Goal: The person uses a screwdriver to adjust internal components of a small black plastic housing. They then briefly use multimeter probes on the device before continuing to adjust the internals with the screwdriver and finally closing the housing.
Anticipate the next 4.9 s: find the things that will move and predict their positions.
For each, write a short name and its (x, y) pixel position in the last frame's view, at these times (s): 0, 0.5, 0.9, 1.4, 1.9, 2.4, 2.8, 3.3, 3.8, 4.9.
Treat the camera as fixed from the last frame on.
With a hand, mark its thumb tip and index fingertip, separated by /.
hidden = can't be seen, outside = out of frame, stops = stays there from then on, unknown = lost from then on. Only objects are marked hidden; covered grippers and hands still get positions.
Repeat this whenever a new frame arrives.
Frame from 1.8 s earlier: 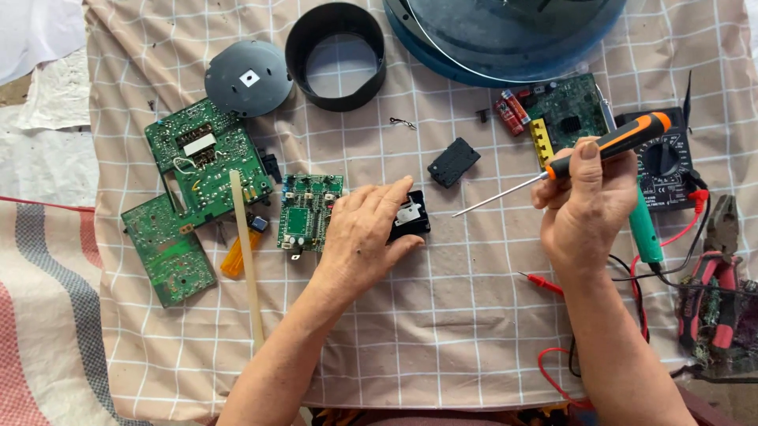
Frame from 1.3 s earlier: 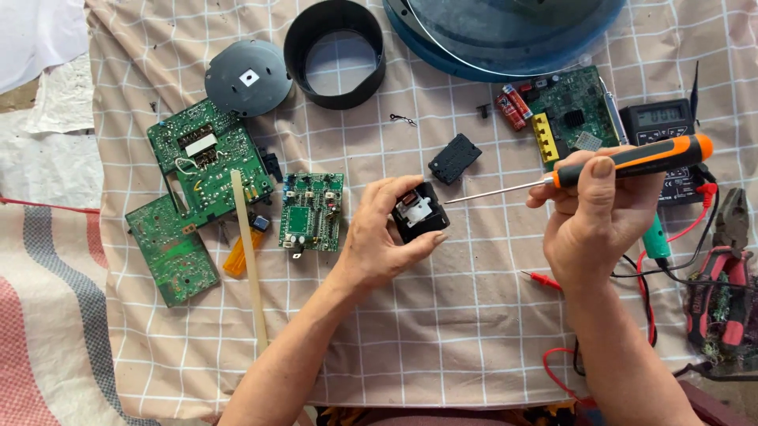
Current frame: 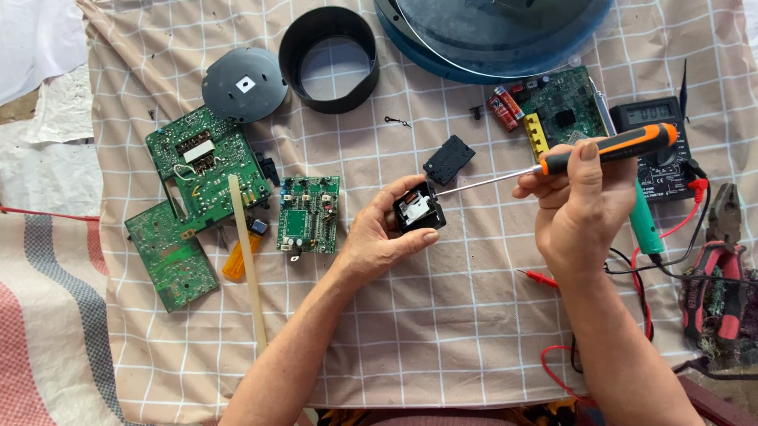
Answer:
orange and black screwdriver: (557, 164) (540, 162) (530, 166) (548, 167) (550, 168) (547, 165) (541, 167) (530, 171) (527, 172) (534, 170)
small black plastic housing with white mechanism: (418, 209) (418, 210) (417, 214) (410, 206) (413, 212) (411, 210) (417, 195) (417, 194) (418, 196) (420, 202)
left hand: (433, 236)/(422, 180) (432, 238)/(422, 179) (432, 245)/(418, 181) (433, 233)/(409, 176) (409, 209)/(413, 182) (408, 207)/(410, 179) (405, 219)/(406, 167) (412, 214)/(407, 167) (412, 214)/(408, 170) (412, 220)/(399, 159)
right hand: (587, 145)/(584, 147) (572, 137)/(566, 146) (566, 137)/(552, 149) (579, 149)/(576, 148) (579, 150)/(576, 150) (577, 147)/(572, 148) (571, 146)/(566, 152) (549, 156)/(552, 153) (542, 156)/(549, 151) (552, 154)/(556, 153)

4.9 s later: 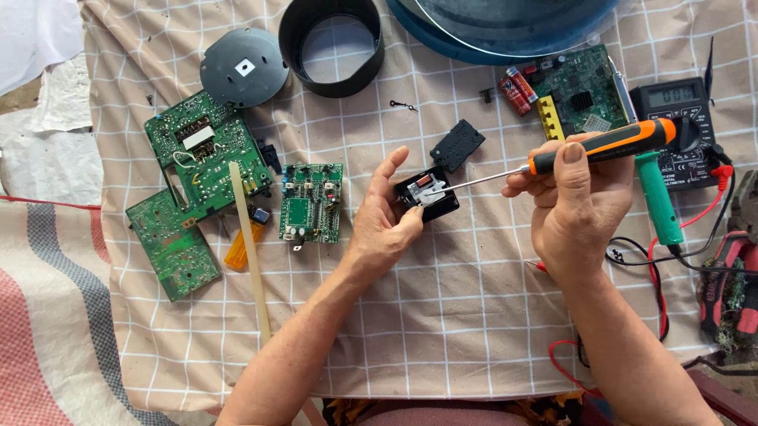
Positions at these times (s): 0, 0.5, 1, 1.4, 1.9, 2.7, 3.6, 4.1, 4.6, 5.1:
orange and black screwdriver: (548, 162) (541, 162) (562, 153) (564, 155) (546, 162) (563, 159) (575, 163) (574, 173) (567, 177) (547, 181)
small black plastic housing with white mechanism: (426, 195) (429, 198) (428, 199) (428, 199) (428, 199) (420, 189) (412, 182) stops
left hand: (418, 213)/(405, 151) (421, 216)/(409, 152) (420, 216)/(410, 153) (419, 215)/(409, 151) (419, 216)/(408, 151) (413, 205)/(397, 148) (409, 201)/(389, 146) stops
right hand: (569, 146)/(572, 145) (559, 148)/(566, 143) (583, 138)/(588, 136) (585, 139)/(590, 137) (559, 148)/(568, 142) (585, 142)/(587, 141) (586, 152)/(598, 146) (580, 164)/(592, 157) (574, 166)/(581, 159) (550, 175)/(562, 163)

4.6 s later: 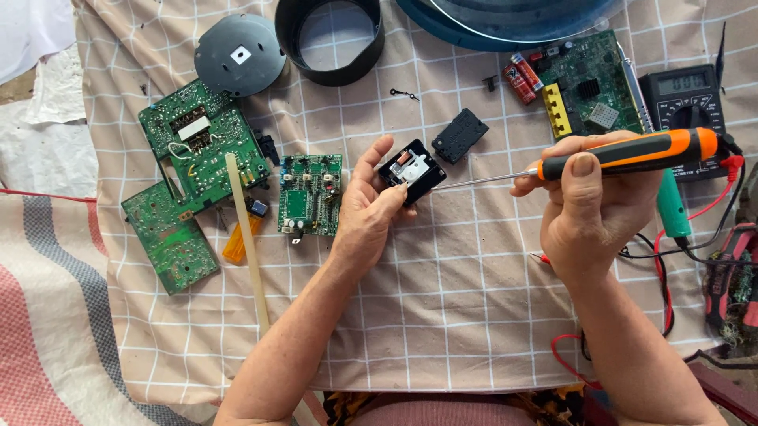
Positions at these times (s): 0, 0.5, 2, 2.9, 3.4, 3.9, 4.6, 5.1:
orange and black screwdriver: (572, 166) (552, 170) (547, 162) (553, 162) (556, 166) (548, 160) (556, 158) (555, 155)
small black plastic housing with white mechanism: (412, 172) (415, 173) (419, 175) (419, 182) (421, 184) (422, 184) (416, 179) (417, 179)
left hand: (404, 190)/(390, 140) (408, 192)/(391, 138) (412, 192)/(398, 138) (408, 201)/(402, 140) (410, 202)/(406, 141) (410, 204)/(416, 148) (407, 196)/(408, 146) (407, 198)/(410, 148)
right hand: (580, 155)/(587, 148) (555, 164)/(568, 152) (552, 154)/(562, 144) (561, 152)/(575, 143) (560, 156)/(558, 153) (553, 152)/(568, 143) (565, 146)/(573, 140) (559, 142)/(570, 137)

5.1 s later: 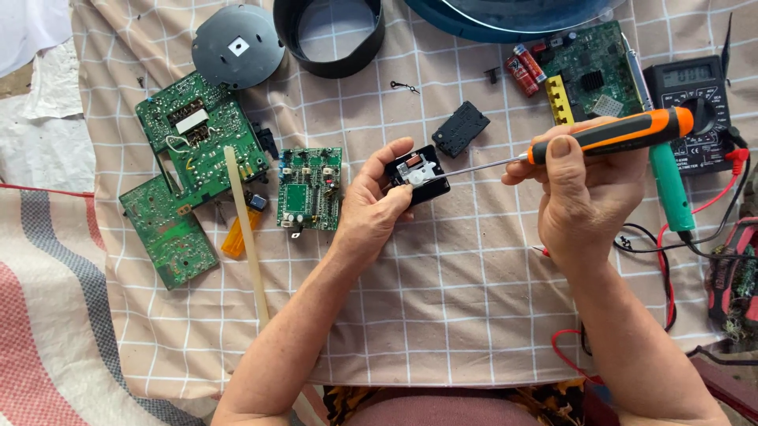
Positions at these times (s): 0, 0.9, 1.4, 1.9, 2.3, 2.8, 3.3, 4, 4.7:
orange and black screwdriver: (557, 150) (557, 147) (547, 151) (562, 146) (555, 148) (548, 151) (555, 151) (529, 160) (554, 153)
right hand: (561, 137)/(572, 132) (565, 135)/(571, 130) (550, 138)/(566, 133) (570, 133)/(578, 129) (558, 135)/(564, 136) (551, 135)/(570, 132) (563, 135)/(573, 133) (523, 149)/(541, 146) (556, 138)/(567, 138)

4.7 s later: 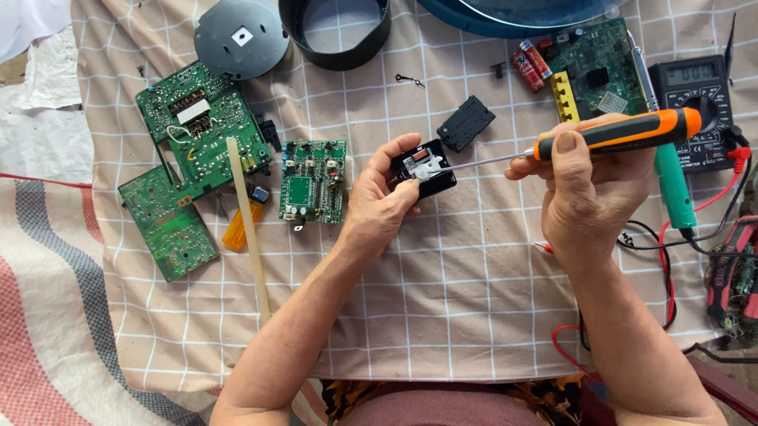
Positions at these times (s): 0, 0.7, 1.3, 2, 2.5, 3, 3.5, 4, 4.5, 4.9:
left hand: (413, 188)/(417, 139) (418, 192)/(427, 143) stops
right hand: (566, 131)/(576, 132) (572, 122)/(590, 124) (566, 123)/(579, 125) (572, 123)/(595, 123) (562, 124)/(581, 124) (584, 121)/(600, 122) (578, 123)/(604, 121) (584, 125)/(604, 124) (576, 127)/(595, 129) (574, 128)/(598, 128)

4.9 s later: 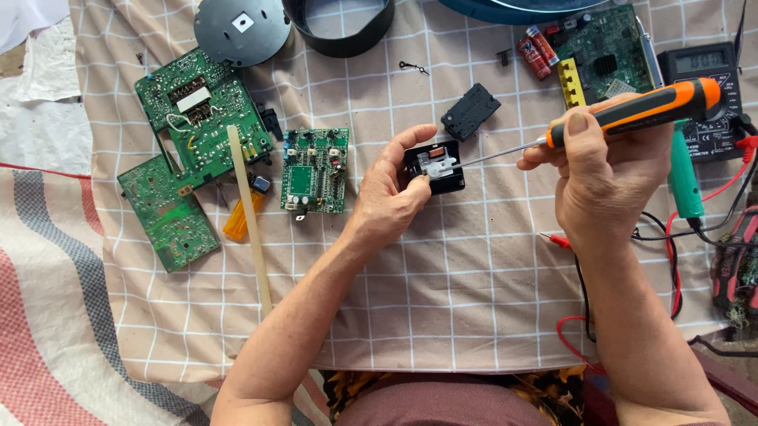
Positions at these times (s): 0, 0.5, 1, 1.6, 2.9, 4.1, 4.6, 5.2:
orange and black screwdriver: (576, 133) (573, 128) (593, 129) (580, 134) (566, 135) stops
right hand: (579, 110)/(602, 109) (570, 104)/(582, 109) (601, 106)/(619, 106) (581, 112)/(603, 113) (568, 113)/(589, 114) (573, 111)/(590, 114) (580, 111)/(605, 110) (575, 112)/(591, 116)

